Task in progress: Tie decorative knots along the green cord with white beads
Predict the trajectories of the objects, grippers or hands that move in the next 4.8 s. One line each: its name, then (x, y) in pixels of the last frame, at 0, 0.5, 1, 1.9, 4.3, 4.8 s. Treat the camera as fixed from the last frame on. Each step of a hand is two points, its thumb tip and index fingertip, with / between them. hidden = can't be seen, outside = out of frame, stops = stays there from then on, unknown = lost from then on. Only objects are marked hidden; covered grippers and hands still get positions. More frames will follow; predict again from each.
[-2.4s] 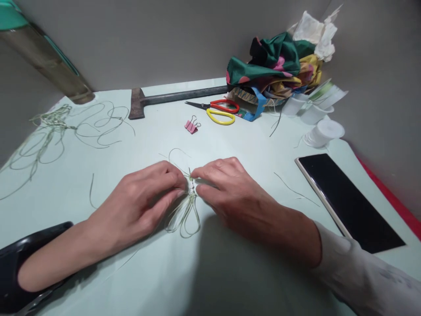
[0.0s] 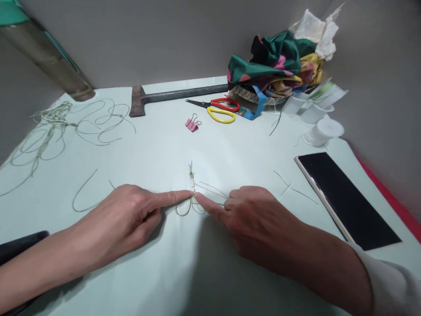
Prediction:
left hand: (162, 204)/(193, 193) (148, 214)/(193, 192) (145, 213)/(188, 184) (129, 248)/(180, 211) unknown
right hand: (235, 219)/(196, 193) (241, 234)/(199, 191) (251, 239)/(204, 195) (270, 264)/(222, 222) unknown

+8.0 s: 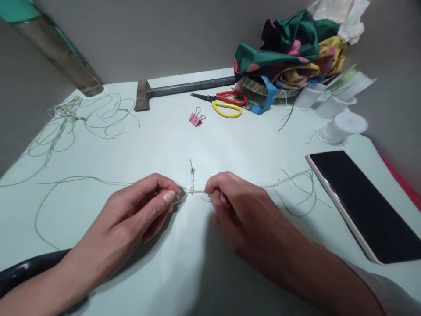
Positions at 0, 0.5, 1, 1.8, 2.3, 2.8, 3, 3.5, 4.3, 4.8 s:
left hand: (178, 190)/(177, 202) (183, 197)/(187, 193) (182, 190)/(177, 200) (177, 184)/(176, 193) (185, 188)/(186, 199) (191, 186)/(189, 200) (190, 186)/(188, 199) (191, 186)/(187, 200) (192, 188)/(188, 200) (192, 191)/(188, 198)
right hand: (221, 201)/(208, 203) (210, 200)/(201, 200) (205, 191)/(205, 205) (212, 193)/(206, 193) (210, 199)/(202, 194) (199, 191)/(201, 202) (197, 191)/(201, 203) (197, 190)/(203, 206) (211, 199)/(215, 198) (213, 203)/(217, 199)

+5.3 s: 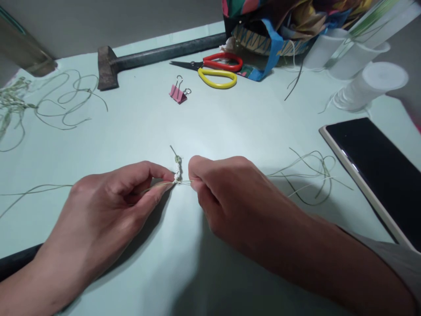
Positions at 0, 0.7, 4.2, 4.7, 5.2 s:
right hand: (208, 198)/(212, 197) (206, 197)/(215, 200) (209, 205)/(180, 201) (197, 209)/(186, 220) (215, 215)/(185, 205)

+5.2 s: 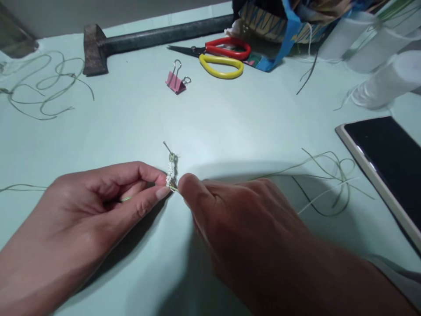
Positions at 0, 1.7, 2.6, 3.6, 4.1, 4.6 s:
green knotted cord with white beads: (170, 181) (160, 211) (163, 190) (153, 200) (140, 208) (140, 212)
left hand: (155, 189)/(155, 192) (90, 297)/(132, 233) (153, 191)/(157, 207) (142, 216)/(154, 222) (153, 199)/(148, 216) (133, 224)/(152, 228)
right hand: (215, 225)/(180, 212) (285, 268)/(266, 271) (252, 209)/(242, 226) (201, 223)/(179, 228) (166, 229)/(170, 240) (161, 205)/(163, 216)

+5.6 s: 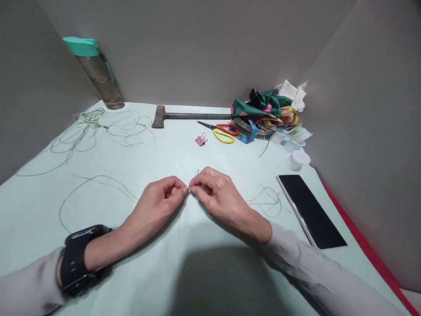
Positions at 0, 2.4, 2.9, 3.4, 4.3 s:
right hand: (192, 187)/(188, 193) (196, 192)/(193, 200) (217, 239)/(212, 245) (224, 257)/(212, 252) (207, 199)/(210, 206)

